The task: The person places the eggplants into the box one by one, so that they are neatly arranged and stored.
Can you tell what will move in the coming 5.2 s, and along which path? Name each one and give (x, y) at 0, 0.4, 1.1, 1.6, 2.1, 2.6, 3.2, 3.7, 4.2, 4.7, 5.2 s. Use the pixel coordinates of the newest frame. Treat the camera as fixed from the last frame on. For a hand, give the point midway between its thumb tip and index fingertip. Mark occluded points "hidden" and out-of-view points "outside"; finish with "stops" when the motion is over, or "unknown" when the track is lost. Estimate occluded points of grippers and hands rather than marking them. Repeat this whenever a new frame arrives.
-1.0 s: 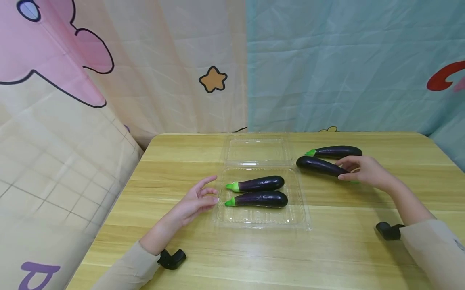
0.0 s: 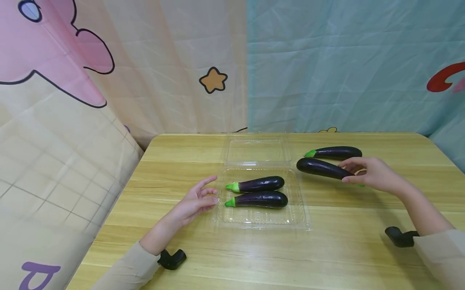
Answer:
purple eggplant with green stem: (326, 169) (327, 169) (323, 170) (317, 173) (308, 176) (297, 181) (283, 187) (270, 192) (261, 202) (257, 209) (257, 210)
right hand: (341, 175) (343, 175) (338, 175) (332, 178) (324, 180) (310, 184) (295, 190) (283, 194) (272, 204) (267, 209) (266, 213)

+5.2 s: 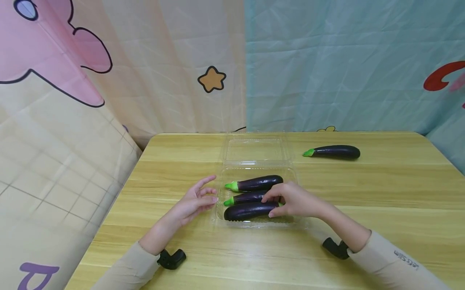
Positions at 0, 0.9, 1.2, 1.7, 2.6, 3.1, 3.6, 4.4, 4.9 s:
right hand: (265, 212) (267, 215) (269, 211) (281, 198) (322, 173) (341, 166) (349, 163) (361, 155) (358, 151)

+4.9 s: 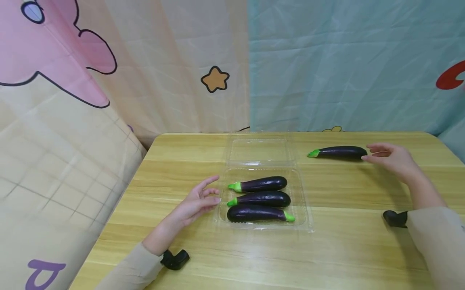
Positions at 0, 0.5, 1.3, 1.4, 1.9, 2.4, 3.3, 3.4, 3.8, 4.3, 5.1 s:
purple eggplant with green stem: (339, 152) (339, 152) (338, 152) (338, 152) (338, 152) (337, 151) (333, 150) (332, 151) (328, 154) (318, 158) (295, 168)
right hand: (365, 152) (359, 149) (354, 150) (354, 150) (353, 152) (353, 151) (352, 151) (352, 152) (350, 154) (339, 158) (313, 166)

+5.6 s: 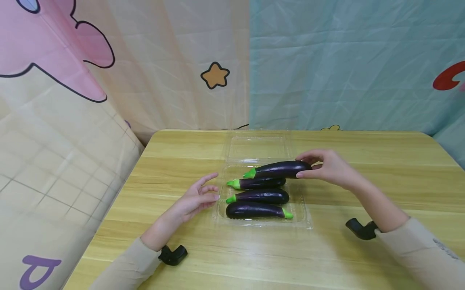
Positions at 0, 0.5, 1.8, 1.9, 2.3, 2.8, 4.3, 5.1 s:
purple eggplant with green stem: (279, 170) (269, 174) (260, 183) stops
right hand: (296, 169) (284, 173) (273, 182) (273, 182) (273, 181) (274, 180) (299, 158) (298, 160)

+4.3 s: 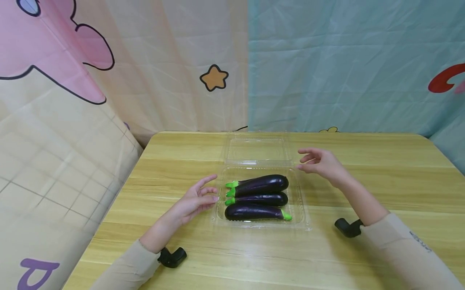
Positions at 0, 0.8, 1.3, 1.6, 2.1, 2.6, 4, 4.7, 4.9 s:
clear plastic clamshell box: (259, 181) (259, 181) (259, 181) (260, 180) (260, 174) (260, 171) (262, 188) stops
right hand: (297, 159) (297, 161) (297, 162) (297, 162) (296, 161) (296, 162) (299, 169) (302, 172) (302, 173)

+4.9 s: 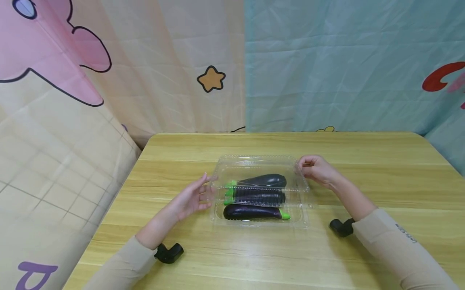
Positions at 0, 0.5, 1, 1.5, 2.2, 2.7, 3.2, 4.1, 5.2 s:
left hand: (210, 177) (212, 182) (211, 182) (212, 181) (214, 183) (212, 189) (213, 199) (214, 201) unknown
right hand: (300, 172) (299, 173) (297, 170) (304, 172) (303, 198) (302, 199) stops

